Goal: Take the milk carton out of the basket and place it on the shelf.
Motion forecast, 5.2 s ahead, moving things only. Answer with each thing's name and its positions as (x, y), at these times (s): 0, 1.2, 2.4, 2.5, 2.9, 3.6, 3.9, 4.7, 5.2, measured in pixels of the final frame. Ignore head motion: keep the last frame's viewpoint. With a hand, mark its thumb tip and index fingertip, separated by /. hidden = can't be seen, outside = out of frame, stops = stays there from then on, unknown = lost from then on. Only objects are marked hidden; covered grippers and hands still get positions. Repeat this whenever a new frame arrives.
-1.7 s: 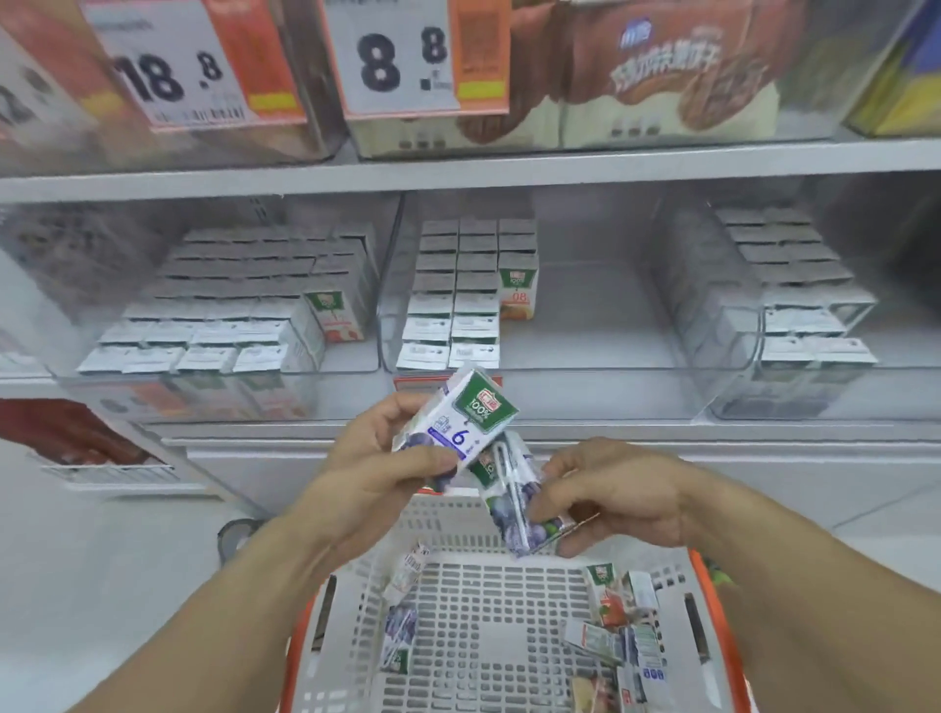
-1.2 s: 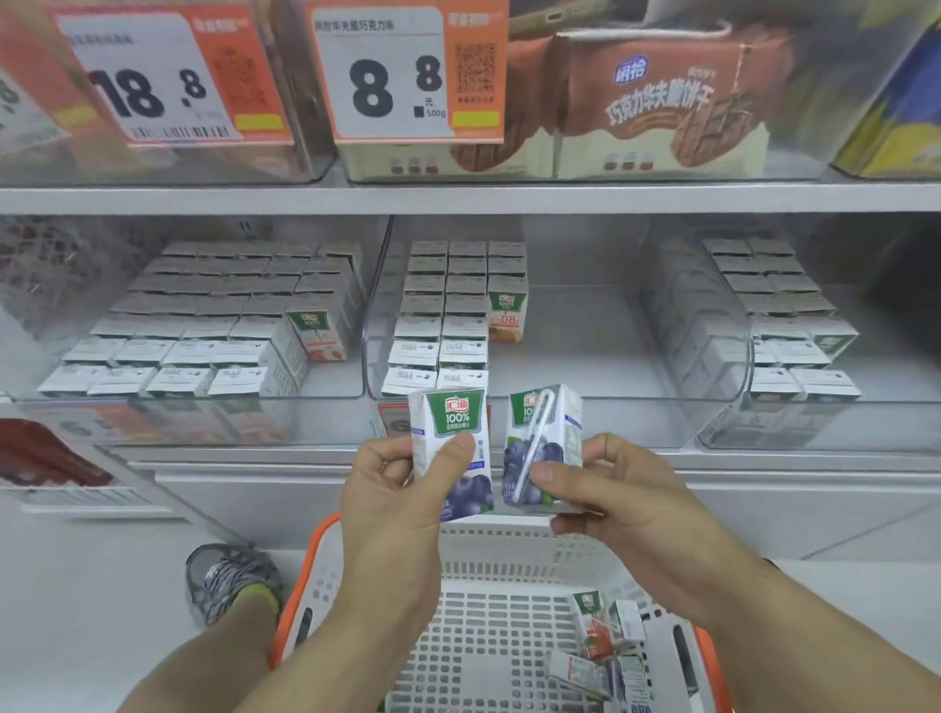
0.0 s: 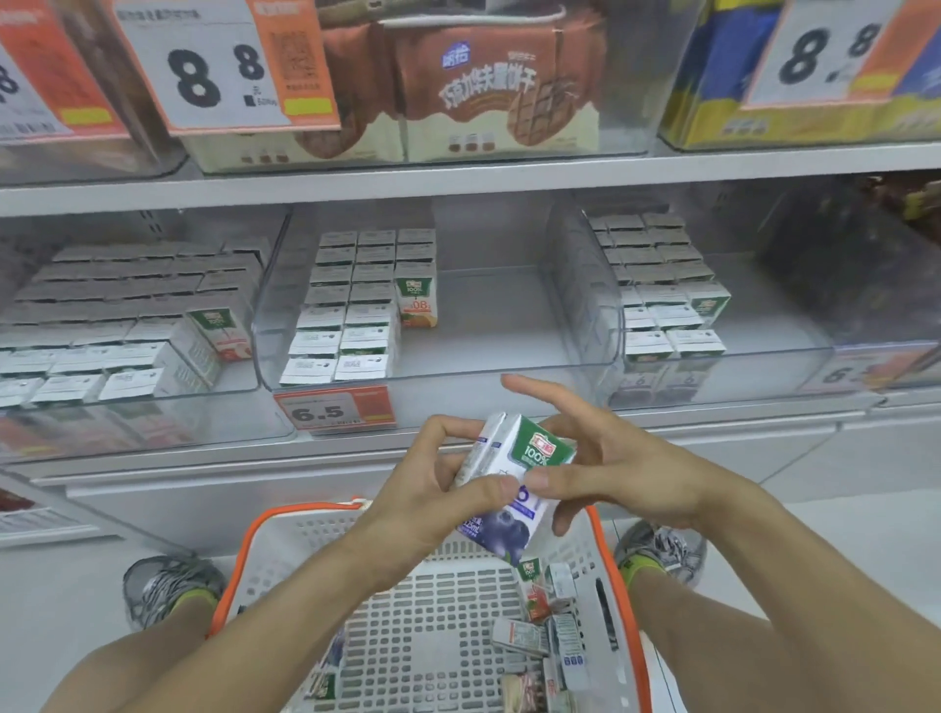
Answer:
purple grape drink carton: (479, 459) (730, 315) (721, 315) stops
purple grape drink carton: (519, 490) (731, 359) stops
pink peach drink carton: hidden hidden outside outside outside (414, 658) (316, 532) (305, 409) (354, 438)
purple grape drink carton: (569, 651) (569, 651) (569, 651) (564, 650) (541, 644) (496, 632) (459, 516) (421, 398) (437, 460)
left hand: (517, 494)/(492, 440) (662, 366)/(630, 264) (477, 672)/(479, 657) outside/(474, 700) outside/(503, 710) (409, 647)/(420, 632) (322, 532)/(358, 506) (304, 375)/(367, 398) (396, 465)/(402, 443)
right hand: (527, 487)/(499, 386) (750, 350)/(693, 321) (531, 625)/(531, 604) (539, 678)/(532, 638) (581, 669)/(539, 627) (509, 666)/(490, 593) (458, 518)/(452, 503) (438, 369)/(400, 415) (440, 430)/(455, 412)

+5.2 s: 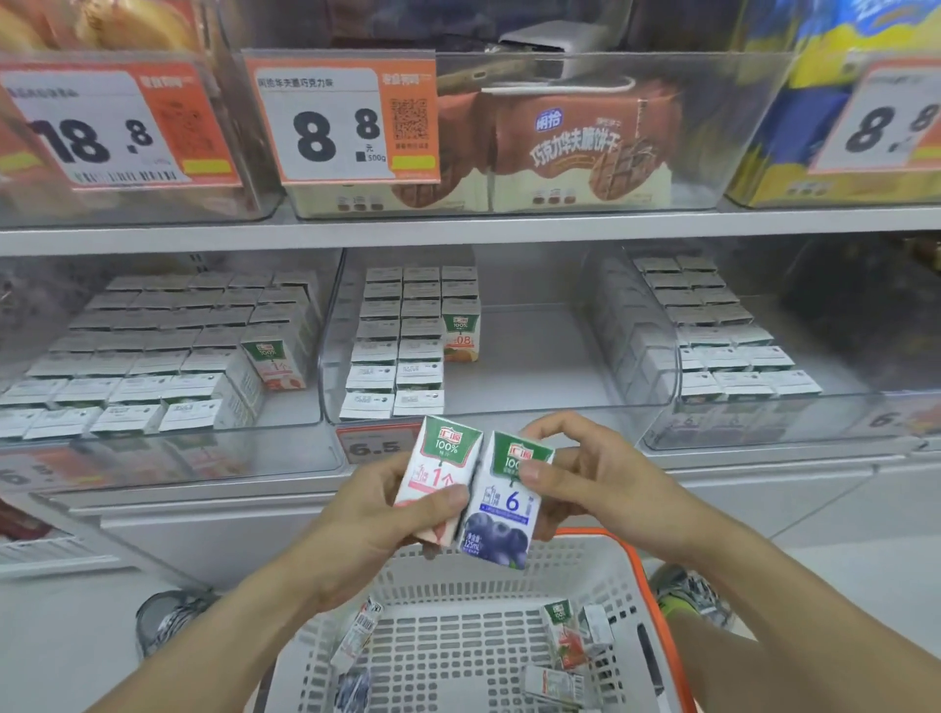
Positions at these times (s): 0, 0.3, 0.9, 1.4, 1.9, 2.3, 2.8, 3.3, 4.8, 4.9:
pink peach drink carton: (438, 478) (508, 477) (616, 400) (619, 391) (579, 490) (295, 431) (261, 374) stops
purple grape drink carton: (506, 500) (569, 515) (795, 286) (733, 277) stops
left hand: (480, 506)/(470, 482) (548, 536)/(529, 472) (657, 413)/(624, 400) (673, 422)/(624, 395) (591, 509)/(578, 479) (316, 472)/(309, 378) (255, 377)/(258, 340) (328, 450)/(327, 442) outside outside
right hand: (517, 470)/(522, 451) (584, 493)/(587, 465) (795, 288)/(818, 270) (778, 272)/(767, 258) (601, 471)/(588, 421) (307, 446)/(288, 399) (390, 425)/(375, 395) (457, 581)/(457, 563) (582, 691)/(561, 657) (570, 685)/(555, 653)

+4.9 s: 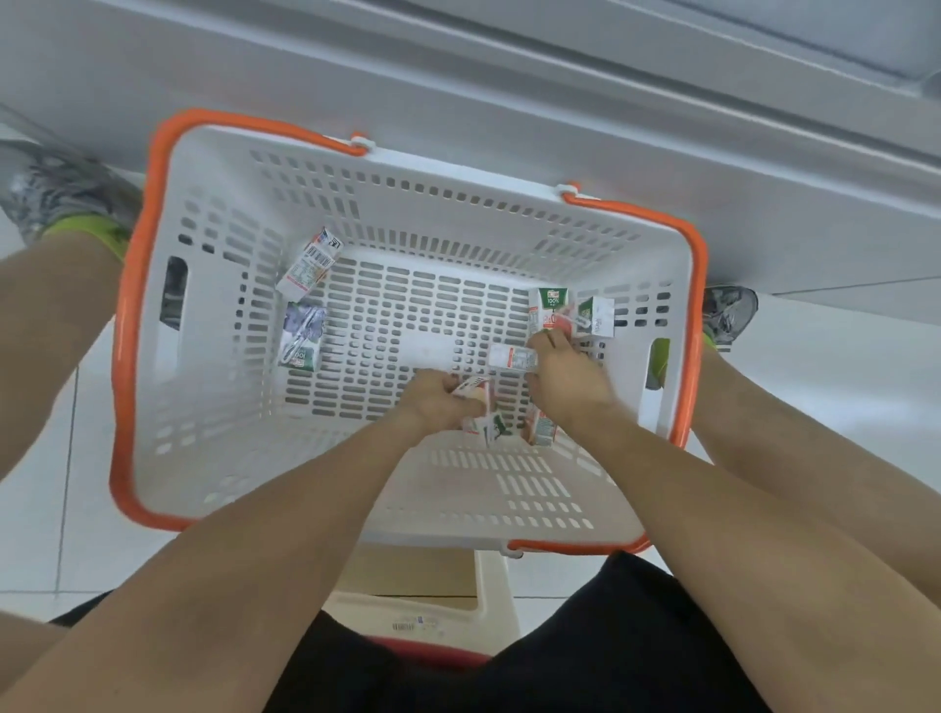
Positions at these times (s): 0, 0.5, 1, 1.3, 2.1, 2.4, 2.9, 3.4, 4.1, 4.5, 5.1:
orange fruit drink carton: (481, 407) (467, 318) hidden hidden hidden hidden hidden outside outside stops
orange fruit drink carton: (513, 357) (577, 302) (912, 29) outside outside (746, 244) hidden outside outside stops
purple grape drink carton: (301, 337) (301, 337) (301, 337) (301, 337) (301, 337) (301, 337) (301, 337) (301, 337) (301, 337) (301, 337) (285, 325)
pink peach drink carton: (594, 316) (594, 316) (594, 316) (594, 316) (594, 316) (594, 316) (594, 316) (594, 316) (594, 316) (568, 317) (526, 319)
left hand: (485, 411)/(468, 399) (459, 317)/(466, 269) unknown
right hand: (543, 371)/(537, 341) (569, 324)/(604, 306) unknown

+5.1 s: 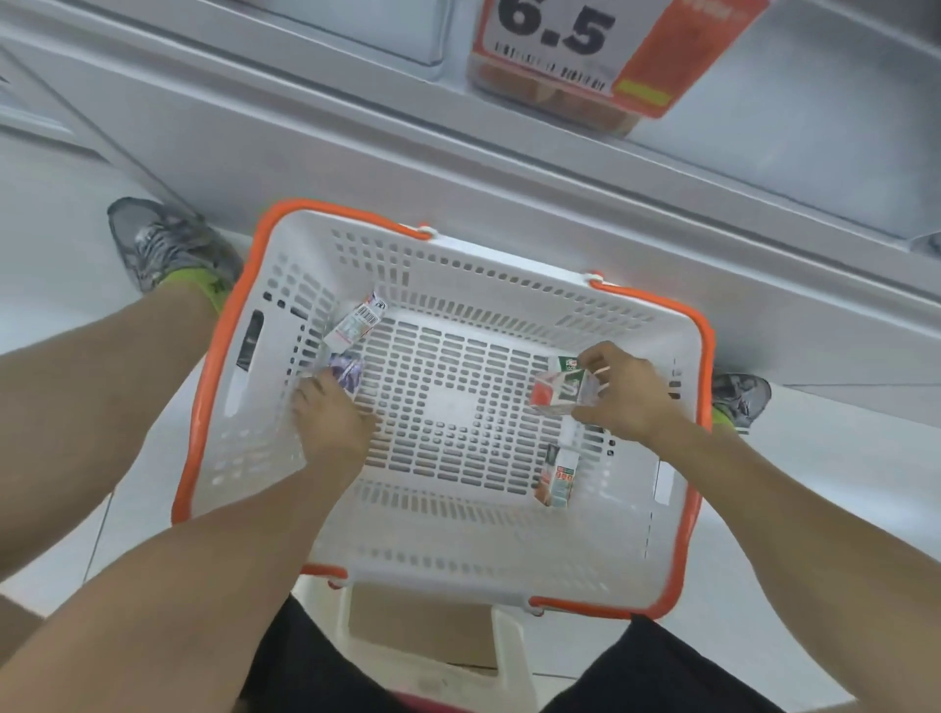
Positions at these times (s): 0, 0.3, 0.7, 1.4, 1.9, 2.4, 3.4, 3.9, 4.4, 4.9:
purple grape drink carton: (346, 373) (358, 383) (456, 418) (649, 177) (213, 26) outside (673, 144) outside outside outside
pink peach drink carton: (562, 388) (546, 401) (643, 438) (914, 288) hidden outside outside stops
left hand: (369, 419)/(324, 383) (377, 423)/(337, 391) (437, 412)/(445, 384) outside/(720, 49) outside outside outside outside outside outside
right hand: (572, 411)/(582, 363) (548, 420)/(560, 368) (659, 452)/(628, 372) outside/(899, 205) unknown

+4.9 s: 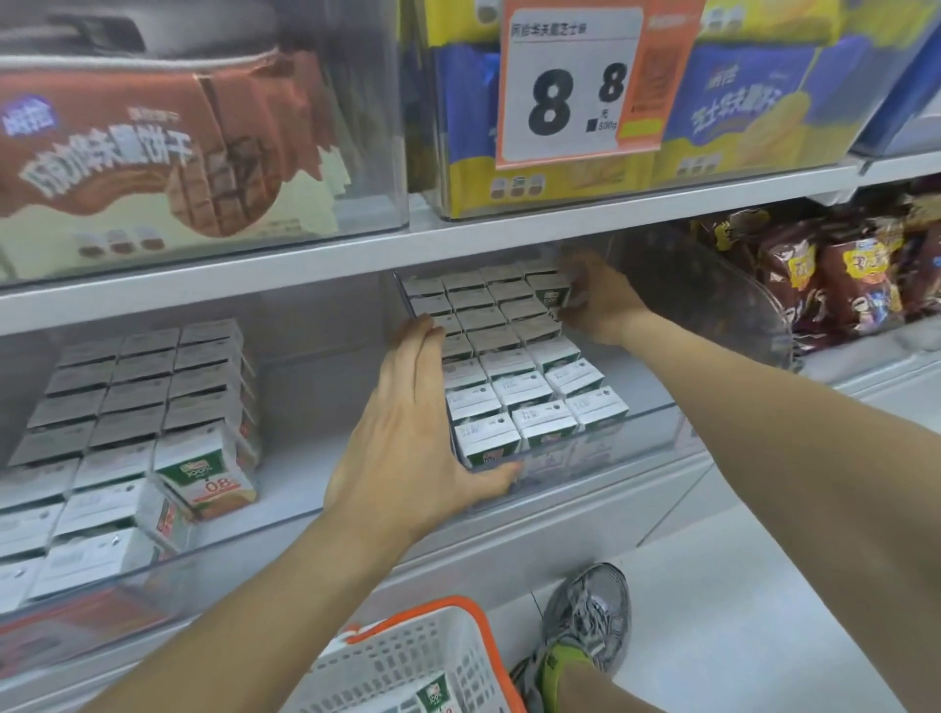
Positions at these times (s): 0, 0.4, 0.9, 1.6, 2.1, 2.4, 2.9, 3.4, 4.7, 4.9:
orange fruit drink carton: (435, 695) (435, 695) (435, 695) (439, 706) outside outside outside (135, 528) (218, 491) (218, 491)
left hand: (524, 466)/(446, 321) (526, 466)/(431, 325) outside outside outside outside outside outside outside outside
right hand: (562, 309)/(564, 268) (601, 318)/(595, 293) (400, 686)/(389, 664) outside/(446, 689) outside outside/(254, 704) outside/(8, 671) (77, 552)/(137, 495) outside outside

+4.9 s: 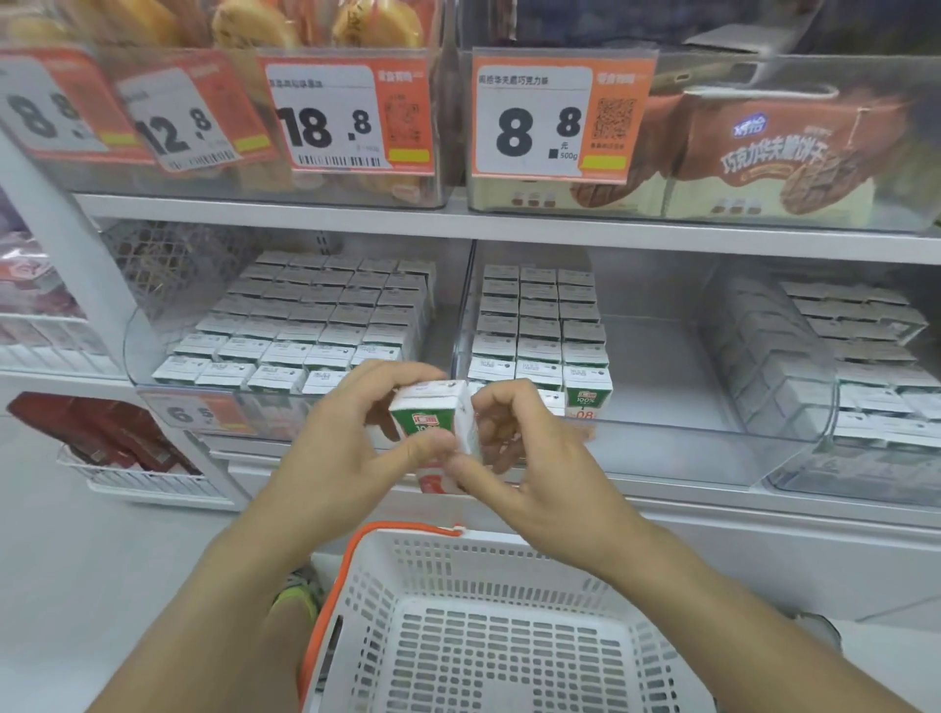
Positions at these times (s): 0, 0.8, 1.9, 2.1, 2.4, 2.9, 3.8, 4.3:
pink peach drink carton: (435, 429) (361, 395) (372, 399) stops
orange fruit drink carton: outside outside outside outside outside outside (608, 402) (592, 424)
left hand: (454, 436)/(446, 376) (357, 396)/(349, 382) (504, 610)/(509, 610) outside outside outside/(554, 703) (515, 421)/(455, 326) (515, 420)/(453, 329)
right hand: (447, 460)/(468, 417) (526, 437)/(536, 386) (553, 613)/(561, 602) outside outside outside/(571, 682) (609, 415)/(612, 375) (596, 375)/(612, 336)

